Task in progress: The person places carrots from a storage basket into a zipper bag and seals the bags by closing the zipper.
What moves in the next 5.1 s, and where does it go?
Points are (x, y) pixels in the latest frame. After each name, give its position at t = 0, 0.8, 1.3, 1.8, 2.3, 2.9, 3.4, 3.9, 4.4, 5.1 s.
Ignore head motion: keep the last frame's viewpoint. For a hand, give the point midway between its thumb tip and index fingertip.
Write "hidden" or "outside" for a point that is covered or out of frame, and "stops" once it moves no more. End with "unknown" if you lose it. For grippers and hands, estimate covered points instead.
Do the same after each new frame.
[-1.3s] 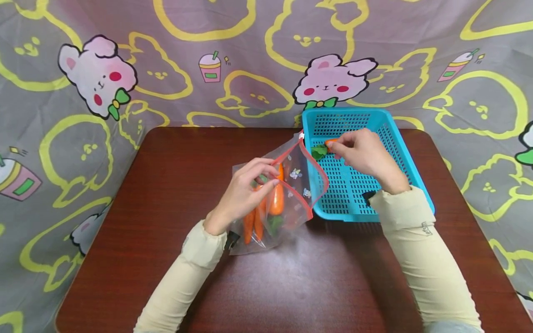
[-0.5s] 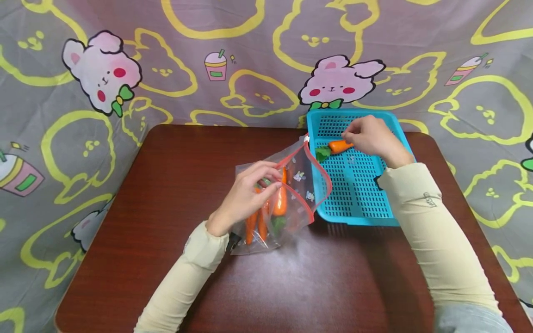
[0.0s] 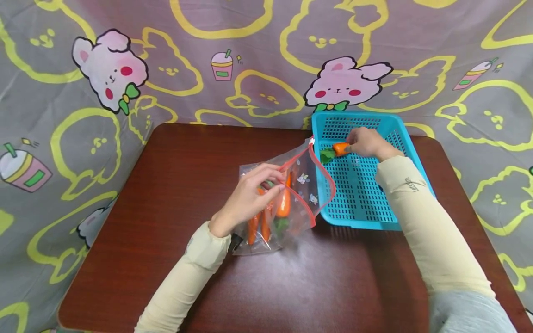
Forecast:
orange carrot with green leaves: (343, 149) (342, 150) (341, 150) (343, 157) (343, 157) (345, 159) stops
right hand: (346, 146) (345, 148) (341, 151) (343, 155) stops

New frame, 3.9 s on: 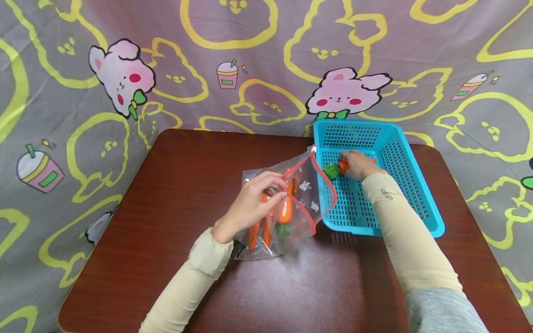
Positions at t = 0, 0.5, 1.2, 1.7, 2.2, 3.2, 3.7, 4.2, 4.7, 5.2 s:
orange carrot with green leaves: (346, 166) (347, 165) (348, 163) (352, 161) (354, 157) (362, 152) (362, 149) (361, 146) (361, 143) (354, 140)
right hand: (342, 166) (342, 166) (345, 165) (348, 163) (350, 157) (360, 141) (364, 132) (364, 128) (365, 123) (363, 119)

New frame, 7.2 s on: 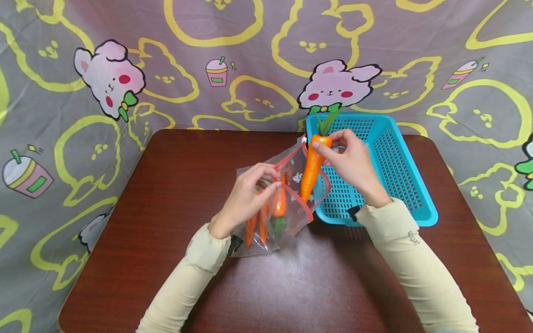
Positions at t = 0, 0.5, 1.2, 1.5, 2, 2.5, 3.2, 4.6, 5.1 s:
orange carrot with green leaves: (314, 164) (311, 168) (294, 189) (295, 189) (292, 186) (286, 187) (269, 191) (253, 207) (255, 208)
clear zipper bag with red seal: (280, 200) (280, 200) (280, 200) (280, 200) (277, 198) (270, 193) (263, 191) (254, 201) (250, 194)
left hand: (280, 183) (279, 182) (279, 182) (278, 180) (273, 176) (266, 169) (267, 167) (203, 138) (190, 149)
right hand: (321, 143) (318, 150) (312, 157) (321, 154) (325, 160) (309, 173) (273, 189) (271, 180) (286, 155)

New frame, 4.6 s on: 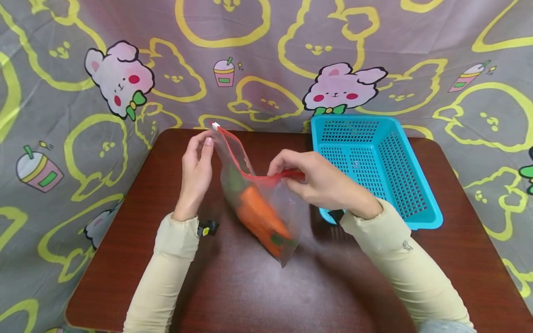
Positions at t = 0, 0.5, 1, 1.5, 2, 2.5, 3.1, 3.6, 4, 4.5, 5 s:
orange carrot with green leaves: (258, 204) (260, 206) (264, 199) (265, 195) (266, 196) (266, 194) (265, 193) (260, 191) stops
clear zipper bag with red seal: (259, 199) (255, 192) (252, 190) (255, 189) stops
left hand: (210, 137) (198, 147) (196, 151) (200, 147) (205, 146) (206, 147) (208, 150) stops
right hand: (277, 179) (291, 154) (294, 144) (300, 141) (301, 143) (288, 143) (233, 148) (207, 151) (208, 151) stops

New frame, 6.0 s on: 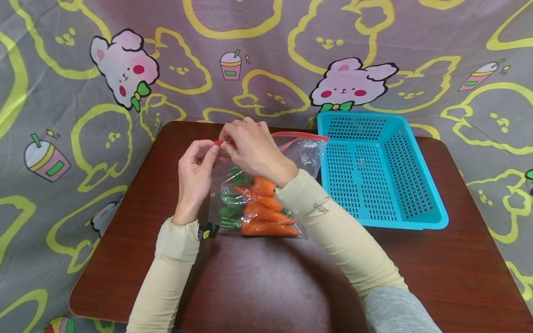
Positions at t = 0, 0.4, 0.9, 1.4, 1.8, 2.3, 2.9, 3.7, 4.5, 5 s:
left hand: (216, 145) (216, 145) (214, 145) (211, 141) (209, 141) (207, 141) (205, 141) (201, 140) (197, 139) (194, 140)
right hand: (222, 145) (225, 145) (230, 144) (235, 144) (239, 143) (246, 142) (256, 141) (271, 139) (285, 137) (294, 137)

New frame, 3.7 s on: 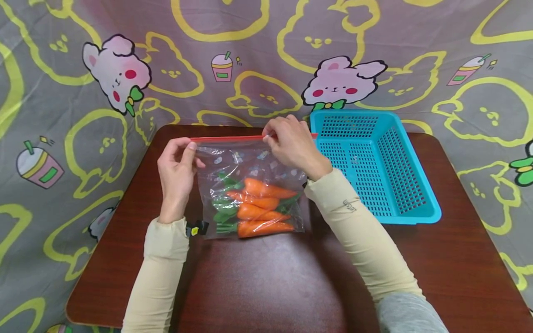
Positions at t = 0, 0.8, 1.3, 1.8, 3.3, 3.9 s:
orange carrot with green leaves: (263, 190) (261, 188) (259, 187) (258, 187) (242, 190) (245, 189)
clear zipper bag with red seal: (252, 185) (249, 184) (248, 184) (245, 184) (231, 185) (235, 190)
left hand: (193, 142) (189, 141) (186, 141) (182, 142) (168, 153) (189, 197)
right hand: (263, 139) (277, 137) (286, 136) (296, 135) (275, 147) (273, 151)

